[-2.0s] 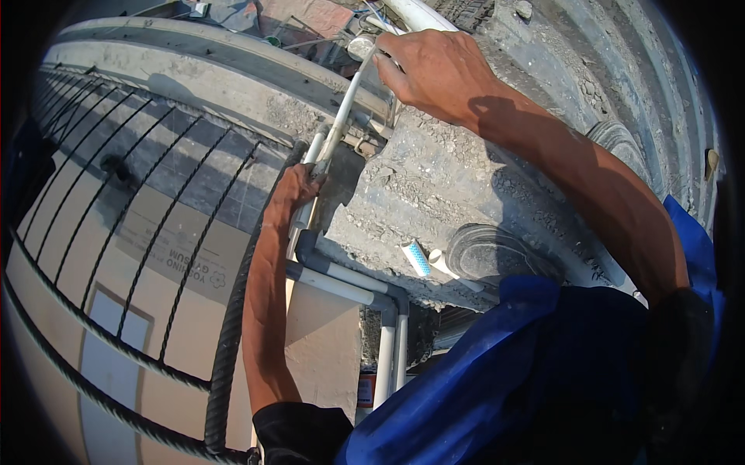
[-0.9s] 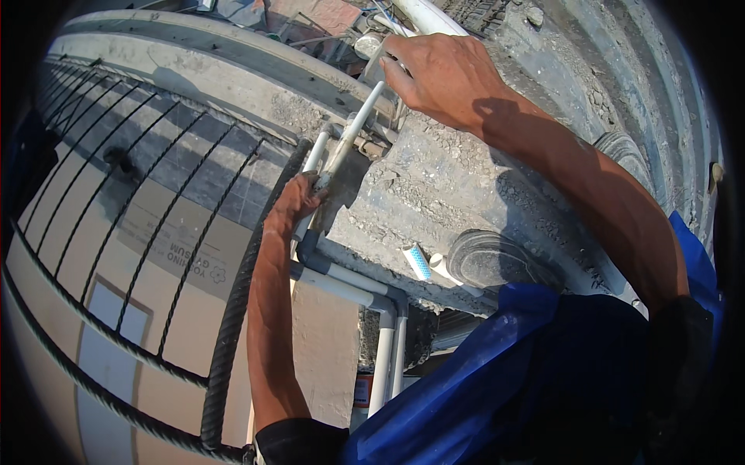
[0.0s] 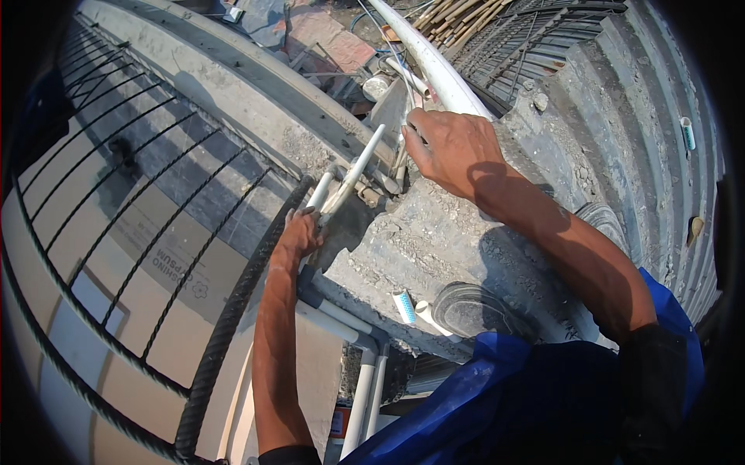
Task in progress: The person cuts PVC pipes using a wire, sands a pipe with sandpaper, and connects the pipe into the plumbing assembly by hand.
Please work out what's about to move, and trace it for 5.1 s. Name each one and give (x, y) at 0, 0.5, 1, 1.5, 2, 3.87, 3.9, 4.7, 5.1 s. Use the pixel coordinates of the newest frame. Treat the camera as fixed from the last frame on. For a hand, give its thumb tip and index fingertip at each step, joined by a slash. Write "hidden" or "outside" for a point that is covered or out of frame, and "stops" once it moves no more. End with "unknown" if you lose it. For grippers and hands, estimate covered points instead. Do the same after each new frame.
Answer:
left hand: (324, 235)/(319, 214) (328, 235)/(316, 224) (333, 236)/(323, 229) (337, 229)/(328, 221) stops
right hand: (415, 133)/(424, 129) (418, 136)/(427, 136) (411, 143)/(424, 140) (372, 150)/(366, 155) (380, 163)/(364, 162) (374, 166)/(362, 163) stops

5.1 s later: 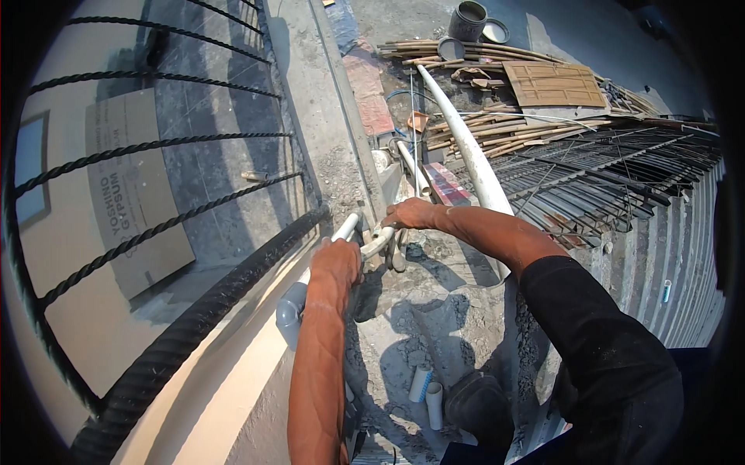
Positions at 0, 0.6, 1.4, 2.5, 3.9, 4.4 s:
long bent white PVC pipe: (375, 245) (378, 243) (376, 244) (629, 168) (650, 298) (660, 274)
thin dark hacksaw blade: hidden hidden hidden hidden (622, 421) (603, 405)
left hand: (356, 276)/(348, 264) (359, 275)/(355, 261) (355, 263)/(352, 260) (536, 285)/(522, 231) (654, 297)/(640, 303) (669, 265)/(658, 268)

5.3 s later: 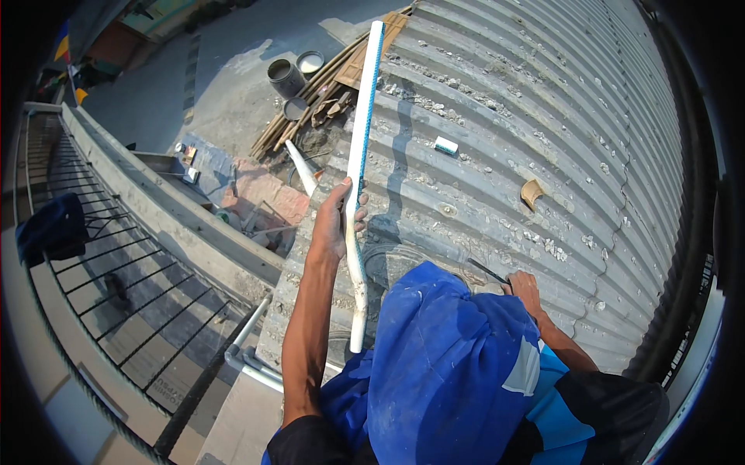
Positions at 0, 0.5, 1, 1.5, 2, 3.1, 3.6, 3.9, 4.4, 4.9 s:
long bent white PVC pipe: (353, 189) (377, 202) (399, 235) (409, 246) (416, 246) (406, 234) (405, 234) stops
thin dark hacksaw blade: (492, 274) (546, 257) (573, 198) (431, 201) (389, 201) (409, 223) (410, 224) (410, 223) (425, 238) (402, 223)
left hand: (347, 178)/(363, 185) (374, 197)/(382, 208) (407, 223)/(409, 226) (418, 232)/(417, 235) (425, 232)/(425, 237) (409, 229)/(410, 249) stops
right hand: (505, 288)/(510, 279) (548, 279)/(552, 274) (581, 231)/(576, 232) (486, 222)/(484, 220) (460, 219)/(462, 223) (431, 247)/(438, 245) (441, 252)/(445, 251) (442, 251)/(446, 249) (453, 258)/(457, 256) (439, 249)/(443, 245)

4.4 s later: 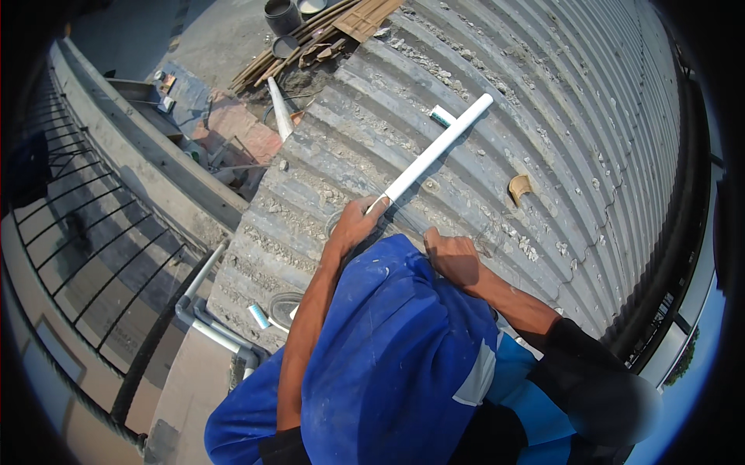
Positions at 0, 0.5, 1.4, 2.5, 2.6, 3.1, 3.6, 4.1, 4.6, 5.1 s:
long bent white PVC pipe: (377, 206) (373, 205) (373, 201) (376, 208) (379, 200) (380, 201) (374, 194) (372, 192) stops
thin dark hacksaw blade: (404, 217) (379, 194) (375, 189) (401, 215) (382, 189) (372, 174) (377, 160) (365, 164) (367, 164) (366, 170)
left hand: (384, 201)/(382, 211) (382, 198)/(380, 216) (383, 197)/(380, 214) (384, 199)/(382, 210) (386, 196)/(384, 209) (388, 192)/(386, 211) (384, 184)/(376, 187) (379, 187)/(371, 188) stops
right hand: (425, 238)/(430, 235) (413, 225)/(417, 221) (412, 221)/(415, 218) (430, 237)/(434, 235) (417, 220)/(421, 219) (406, 210)/(413, 211) (403, 199)/(413, 203) (396, 205)/(406, 207) stops

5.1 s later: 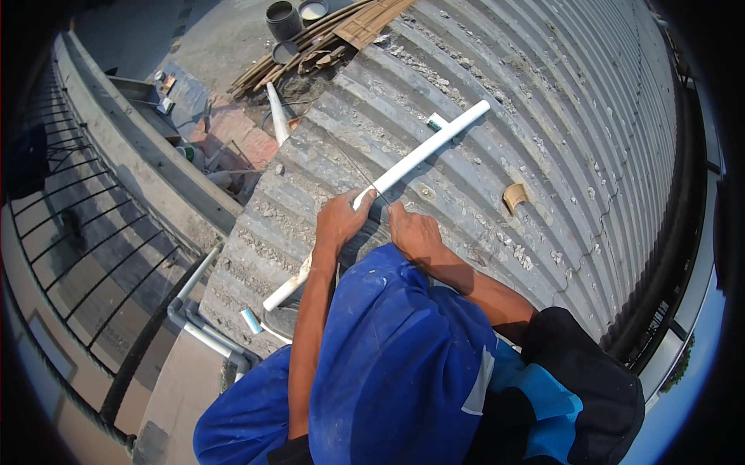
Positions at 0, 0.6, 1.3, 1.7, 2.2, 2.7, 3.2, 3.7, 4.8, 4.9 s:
thin dark hacksaw blade: (363, 176) (359, 170) (354, 170) (374, 193) (362, 161) (378, 187) (384, 205) (373, 181) (382, 190) (392, 202)
right hand: (391, 215)/(400, 217) (392, 214)/(400, 214) (383, 206)/(392, 209) (398, 224)/(405, 225) (396, 215)/(404, 215) (401, 225)/(409, 228) (401, 229)/(408, 229) (402, 221)/(409, 221) (413, 234)/(419, 231) (418, 241)/(424, 239)

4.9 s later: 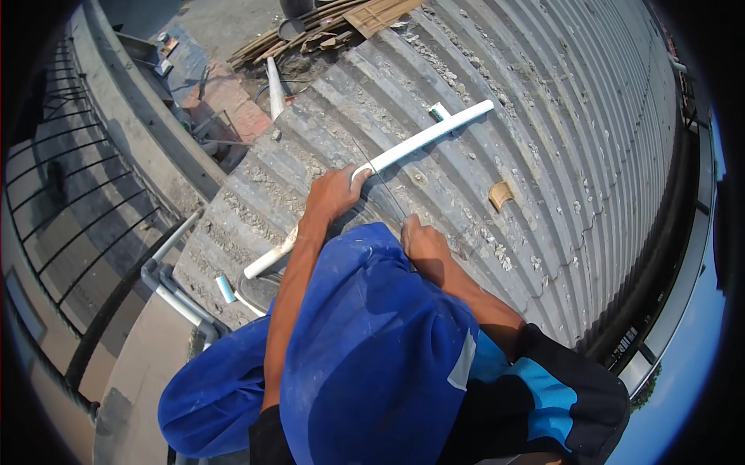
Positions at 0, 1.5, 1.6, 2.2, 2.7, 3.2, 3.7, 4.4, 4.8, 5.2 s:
thin dark hacksaw blade: (383, 183) (383, 182) (359, 153) (362, 149) (384, 181) (387, 183) (359, 144) (385, 186) (362, 153) (371, 177)
right hand: (404, 224)/(410, 224) (404, 217)/(412, 219) (384, 194)/(392, 195) (385, 189)/(392, 190) (405, 224)/(412, 226) (410, 226)/(417, 227) (408, 223)/(415, 223) (400, 212)/(408, 214) (387, 196)/(395, 196) (389, 186)/(395, 188)

